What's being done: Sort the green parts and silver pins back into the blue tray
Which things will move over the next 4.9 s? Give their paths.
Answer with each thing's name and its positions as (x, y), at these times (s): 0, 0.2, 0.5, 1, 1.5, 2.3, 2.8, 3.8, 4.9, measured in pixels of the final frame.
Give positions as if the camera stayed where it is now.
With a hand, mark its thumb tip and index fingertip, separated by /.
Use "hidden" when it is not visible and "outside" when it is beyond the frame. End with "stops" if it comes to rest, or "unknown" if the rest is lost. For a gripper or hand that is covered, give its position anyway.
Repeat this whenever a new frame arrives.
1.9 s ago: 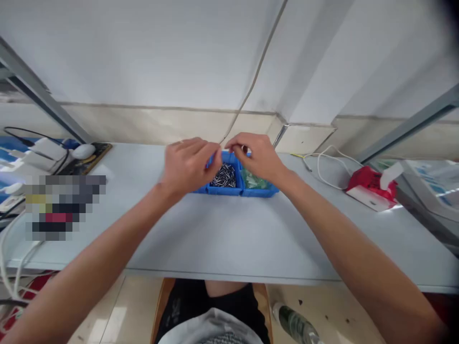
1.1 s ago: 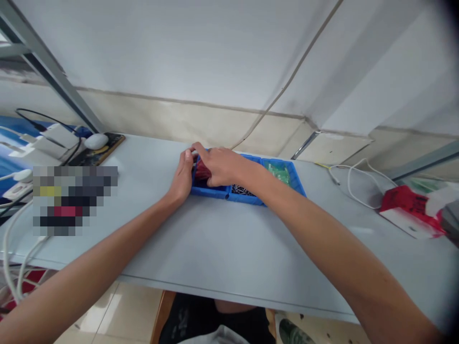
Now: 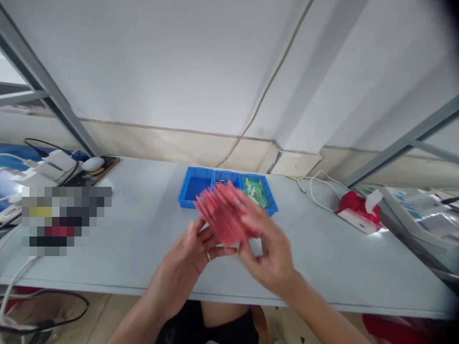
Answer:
stack of pink plastic bags: (224, 214) (217, 247) (210, 250) (220, 261) (214, 262) (212, 255) (212, 255) (205, 240) (214, 236)
left hand: (201, 222)/(222, 213) (212, 242)/(220, 230) (215, 254)/(213, 239) (210, 270)/(221, 248) (205, 259)/(198, 212) (214, 205)/(218, 198) (212, 206)/(216, 198) (186, 229)/(182, 219) (206, 236)/(202, 221)
right hand: (244, 236)/(243, 211) (245, 286)/(216, 268) (238, 283)/(219, 262) (245, 244)/(226, 229) (236, 260)/(221, 244) (240, 211)/(234, 203) (238, 214)/(234, 202) (215, 271)/(204, 228) (221, 260)/(225, 231)

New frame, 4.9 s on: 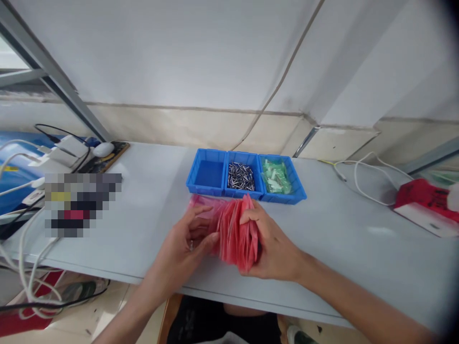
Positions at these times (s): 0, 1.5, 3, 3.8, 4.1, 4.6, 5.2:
stack of pink plastic bags: (229, 230) (235, 229) (228, 224) (249, 223) (243, 228) (236, 226) (240, 225)
left hand: (219, 231)/(215, 213) (219, 234)/(213, 204) (213, 243)/(217, 218) (230, 241)/(230, 216) (228, 240)/(230, 222) (230, 243)/(233, 218) (234, 245)/(233, 220)
right hand: (238, 259)/(243, 227) (248, 258)/(249, 224) (238, 247)/(234, 213) (267, 235)/(270, 208) (264, 244)/(261, 218) (247, 247)/(246, 216) (264, 247)/(261, 217)

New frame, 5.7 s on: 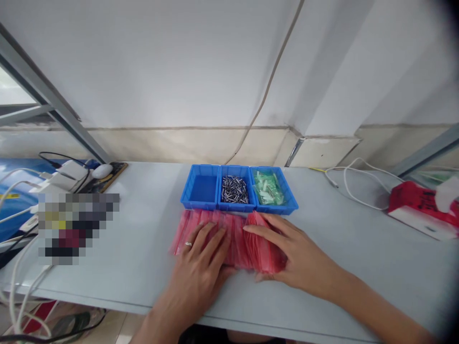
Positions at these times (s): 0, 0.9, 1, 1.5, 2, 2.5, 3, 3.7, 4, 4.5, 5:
stack of pink plastic bags: (233, 241) (236, 239) (236, 239) (241, 242) (244, 243) (249, 244) (237, 238) (252, 243) (249, 244) (251, 245) (242, 240)
left hand: (234, 263)/(233, 236) (249, 269)/(247, 238) (250, 270)/(246, 239) (257, 272)/(255, 249) (278, 282)/(270, 252) (266, 275)/(273, 261) (277, 237)/(288, 236) (279, 278)/(283, 258) (281, 280)/(279, 251) (278, 281)/(285, 258) (264, 275)/(279, 253)
right hand: (256, 276)/(246, 227) (271, 291)/(254, 223) (272, 290)/(256, 223) (275, 286)/(266, 231) (287, 291)/(275, 234) (297, 283)/(288, 240) (356, 288)/(345, 256) (303, 262)/(293, 239) (299, 307)/(286, 231) (313, 293)/(309, 235) (293, 276)/(284, 247)

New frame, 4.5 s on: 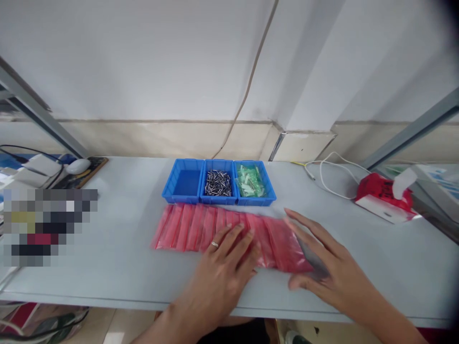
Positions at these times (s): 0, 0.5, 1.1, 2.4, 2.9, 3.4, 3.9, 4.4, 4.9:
stack of pink plastic bags: (231, 235) (223, 231) (221, 231) (218, 228) stops
bunch of silver pins: (218, 183) (218, 183) (218, 183) (218, 183) (218, 183) (215, 183) (213, 180) (219, 169) (225, 169)
left hand: (253, 266)/(260, 245) (241, 261)/(255, 241) (241, 254)/(244, 237) (193, 211)/(200, 194) (206, 200)/(211, 191) (206, 199)/(209, 190) (207, 198)/(209, 187) (204, 200)/(207, 185) (181, 169)/(187, 168)
right hand: (284, 274)/(282, 222) (267, 261)/(260, 235) (268, 259)/(260, 238) (239, 209)/(232, 197) (231, 197)/(229, 200) (220, 189)/(216, 186) (212, 189)/(212, 183) (222, 174)/(213, 169) (228, 177)/(216, 172)

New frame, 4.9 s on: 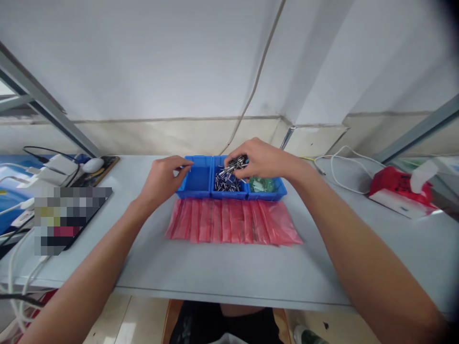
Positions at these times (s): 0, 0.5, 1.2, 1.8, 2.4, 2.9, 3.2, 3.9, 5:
bunch of silver pins: (235, 165) (207, 211) (222, 212) (225, 215) (221, 213) stops
left hand: (192, 166)/(197, 165) (198, 174)/(199, 177) (196, 172)/(201, 175) (201, 221)/(216, 219) (193, 197)/(200, 195) (219, 193)/(219, 188) (218, 194)/(219, 187) (198, 175)/(202, 174) (214, 193)/(216, 182)
right hand: (239, 173)/(226, 169) (217, 208)/(217, 217) (246, 199)/(238, 207) (240, 202)/(229, 207) (229, 200)/(221, 210) (230, 187)/(226, 181) (222, 189)/(220, 183) (232, 182)/(227, 183) (241, 200)/(233, 207)

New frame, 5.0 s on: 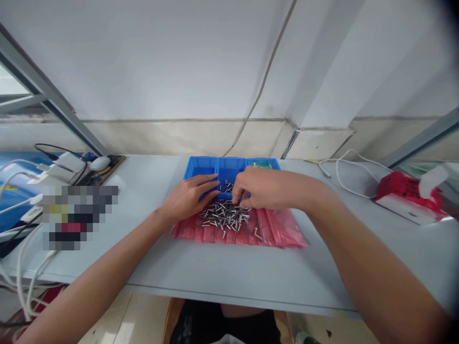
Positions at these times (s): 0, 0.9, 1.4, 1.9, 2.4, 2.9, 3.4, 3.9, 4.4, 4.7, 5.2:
bunch of silver pins: (226, 215) (227, 216) (227, 216) (227, 216) (227, 216) (227, 216) (241, 220) stops
left hand: (219, 194)/(221, 184) (221, 197)/(222, 187) (221, 195)/(221, 182) (221, 196)/(218, 182) (221, 198)/(221, 185) (214, 194)/(214, 198) (215, 198)/(224, 195) (229, 218)/(229, 218) (221, 195)/(226, 187) (223, 196)/(226, 187) (223, 195)/(222, 176)
right hand: (247, 201)/(238, 208) (233, 184)/(230, 186) (222, 179)/(224, 185) (220, 189)/(228, 192) (230, 192)/(221, 189) (229, 201)/(217, 205) (257, 205)/(254, 212) (250, 194)/(245, 197) (238, 182)/(235, 185) (236, 186)/(229, 191) (225, 191)/(228, 198)

